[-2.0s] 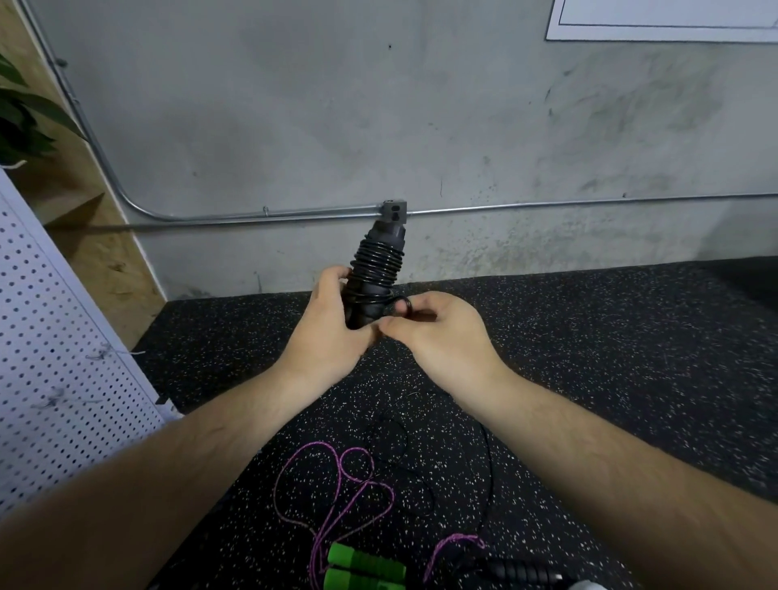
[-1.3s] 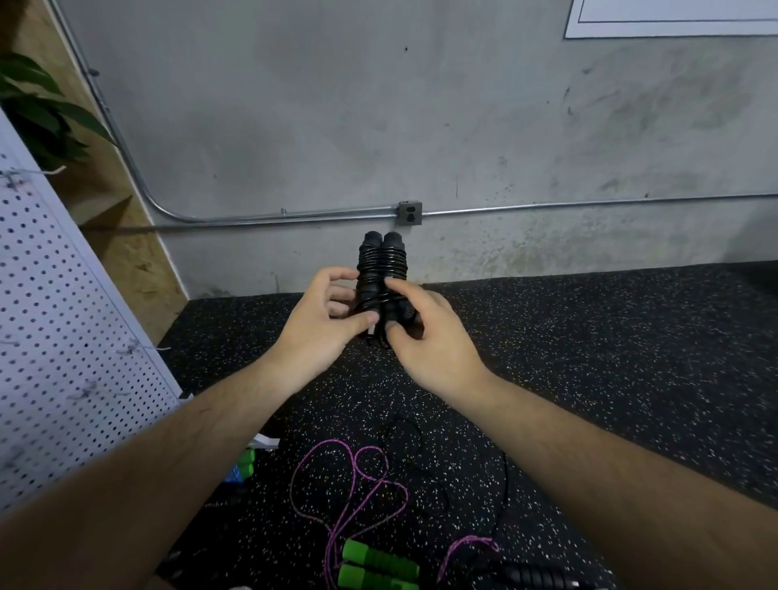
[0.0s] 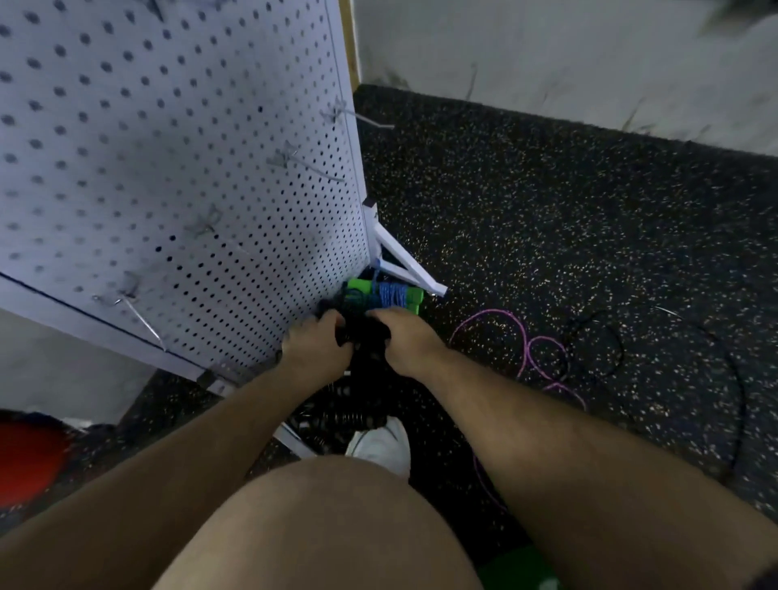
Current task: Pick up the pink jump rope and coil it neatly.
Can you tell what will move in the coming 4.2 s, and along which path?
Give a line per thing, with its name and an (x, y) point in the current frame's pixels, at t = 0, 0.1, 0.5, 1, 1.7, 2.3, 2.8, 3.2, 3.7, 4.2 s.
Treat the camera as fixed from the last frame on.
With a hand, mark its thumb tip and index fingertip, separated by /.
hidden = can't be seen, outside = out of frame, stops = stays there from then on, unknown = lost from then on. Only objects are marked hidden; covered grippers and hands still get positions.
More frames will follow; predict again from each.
pink jump rope with green handles: (523, 362) (523, 362) (523, 362) (539, 468) (688, 370) outside outside outside outside outside
left hand: (355, 346)/(340, 327) (359, 345)/(350, 326) (446, 369)/(442, 354) (520, 483)/(533, 443) (653, 399)/(689, 335) outside outside outside outside outside
right hand: (387, 345)/(372, 318) (383, 346)/(369, 322) (450, 373)/(443, 357) (539, 467)/(538, 448) (716, 386)/(724, 343) outside outside outside outside outside

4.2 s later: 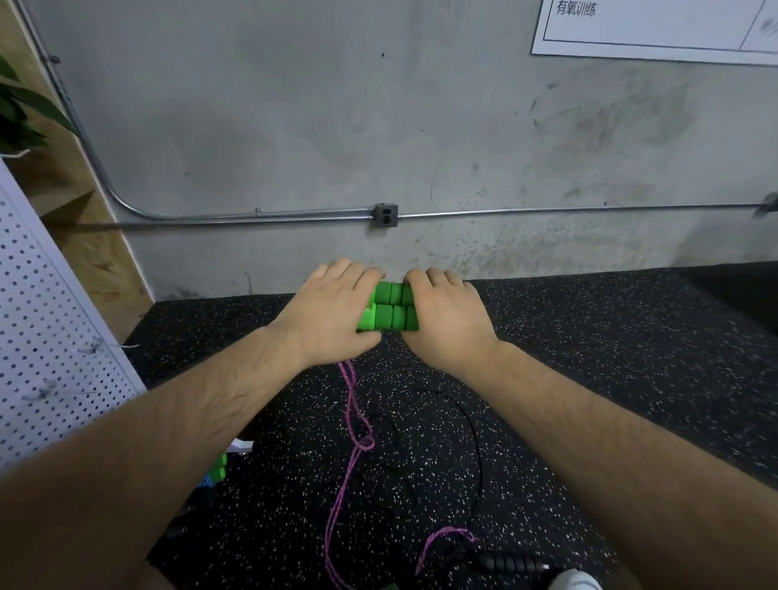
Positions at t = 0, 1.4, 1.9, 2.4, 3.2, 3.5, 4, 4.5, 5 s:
pink jump rope with green handles: (390, 307) (347, 330) (363, 323) (361, 329) (353, 315) (356, 345) (396, 345) (370, 349) (409, 376)
left hand: (383, 328)/(384, 267) (328, 351)/(359, 305) (347, 351)/(369, 295) (347, 353)/(362, 289) (338, 338)/(349, 282) (341, 368)/(362, 311) (376, 370)/(391, 305) (349, 372)/(369, 313) (389, 399)/(403, 326)
right hand: (403, 319)/(409, 283) (402, 333)/(404, 345) (392, 323)/(408, 339) (399, 313)/(394, 317) (363, 366)/(369, 393) (392, 327)/(399, 334) (408, 373)/(403, 386) (395, 351)/(410, 372) (426, 342)/(414, 347)

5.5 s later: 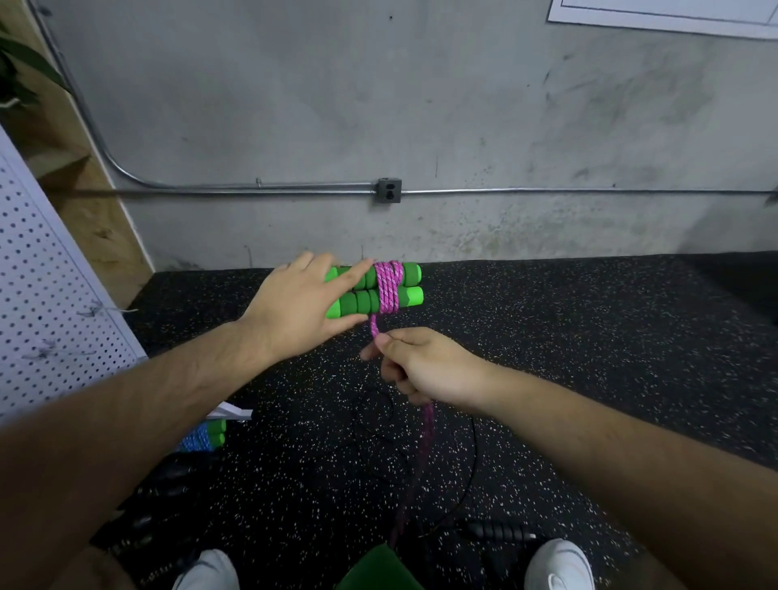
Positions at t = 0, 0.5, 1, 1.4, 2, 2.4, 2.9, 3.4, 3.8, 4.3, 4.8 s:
pink jump rope with green handles: (376, 288) (410, 350) (400, 305) (384, 325) (426, 320) (372, 292) (437, 357) (378, 236) (364, 240) (361, 246) (379, 255)
left hand: (361, 318)/(365, 257) (388, 373)/(399, 307) (379, 335)/(376, 267) (369, 355)/(381, 292) (395, 346)/(398, 277) (342, 323)/(351, 263) (399, 373)/(419, 297) (391, 274)/(367, 233) (364, 253)/(366, 237) (349, 255)/(355, 207) (380, 283)/(372, 229)
right hand: (376, 337)/(363, 363) (421, 301)/(423, 303) (369, 374)/(367, 399) (389, 327)/(404, 343) (402, 343)/(401, 356) (359, 355)/(361, 390) (431, 286)/(431, 293) (381, 298)/(381, 312) (382, 263)/(378, 242) (392, 277)/(394, 279) (407, 278)/(414, 283)

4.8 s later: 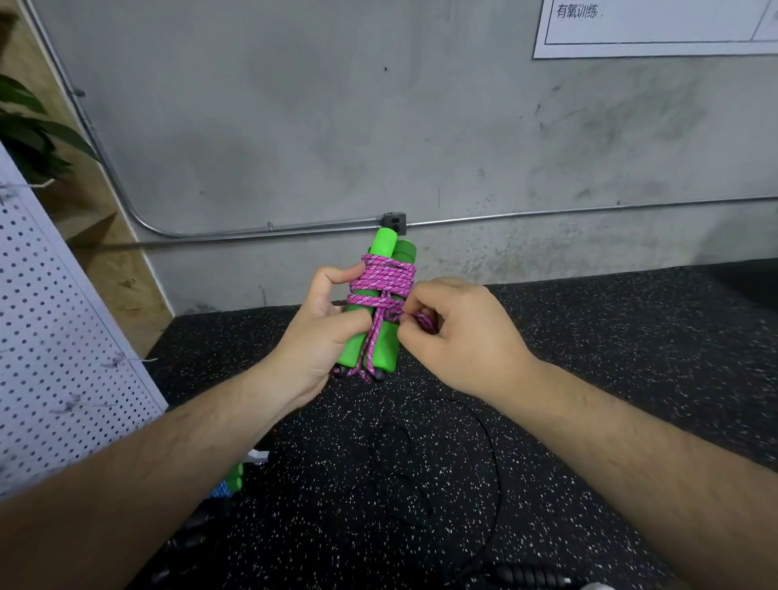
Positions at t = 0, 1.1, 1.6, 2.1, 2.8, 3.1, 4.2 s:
pink jump rope with green handles: (379, 299) (385, 295) (379, 287) (377, 295) (387, 291) (390, 292) (378, 338)
left hand: (382, 326)/(372, 274) (388, 326)/(374, 272) (381, 314)/(364, 261) (373, 326)/(371, 269) (377, 317)/(389, 264) (378, 321)/(394, 264) (358, 332)/(366, 310)
right hand: (407, 320)/(415, 324) (403, 310)/(404, 324) (406, 303)/(399, 306) (394, 309)/(386, 308) (396, 311)/(398, 304) (402, 319)/(408, 313) (386, 357)/(372, 297)

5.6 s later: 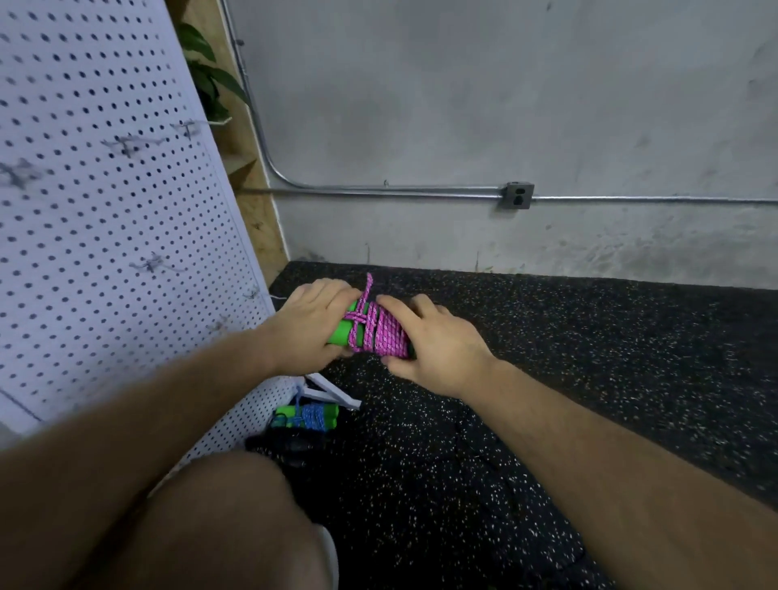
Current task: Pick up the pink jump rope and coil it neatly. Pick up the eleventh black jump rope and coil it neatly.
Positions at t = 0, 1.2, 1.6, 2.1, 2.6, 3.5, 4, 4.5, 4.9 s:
pink jump rope with green handles: (371, 328) (314, 418) stops
black jump rope: outside outside outside outside (551, 471) (677, 300) (635, 355) (629, 384) (626, 387)
left hand: (349, 355)/(352, 296) (343, 431)/(345, 403) (465, 477)/(467, 452) (484, 552)/(505, 521) (497, 531)/(509, 522) (571, 295)/(577, 288) (535, 283)/(528, 279) (542, 269)/(536, 290) (558, 313)/(559, 312)
right hand: (378, 360)/(378, 293) (349, 430)/(349, 408) (471, 478)/(467, 457) (502, 562)/(532, 543) (499, 502)/(507, 507) (618, 263)/(582, 274) (558, 317)/(551, 332) (581, 292)/(570, 316) (589, 288)/(573, 297)

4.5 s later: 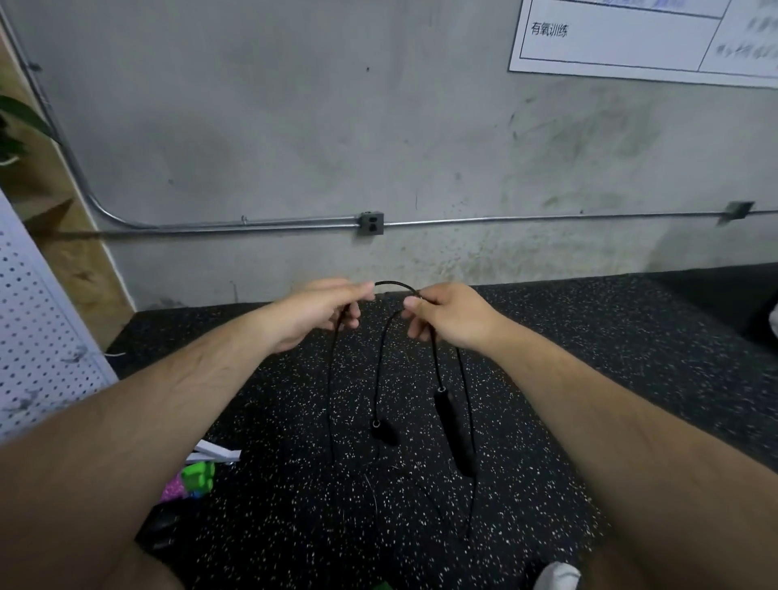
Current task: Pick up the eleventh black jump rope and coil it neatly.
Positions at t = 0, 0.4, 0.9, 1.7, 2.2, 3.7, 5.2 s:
black jump rope: (407, 359) (401, 361) (394, 361) (391, 364) (390, 370) (392, 383) (376, 364)
left hand: (373, 284)/(376, 302) (394, 318)/(396, 317) (386, 305)/(376, 292) (406, 317)/(403, 326) (394, 309)/(396, 332) (404, 336)/(406, 350) (342, 264)/(346, 286)
right hand: (406, 298)/(402, 319) (411, 294)/(402, 303) (404, 299)/(399, 306) (422, 293)/(437, 267) (418, 293)/(409, 302) (457, 281)/(441, 283) (354, 380)/(355, 367)

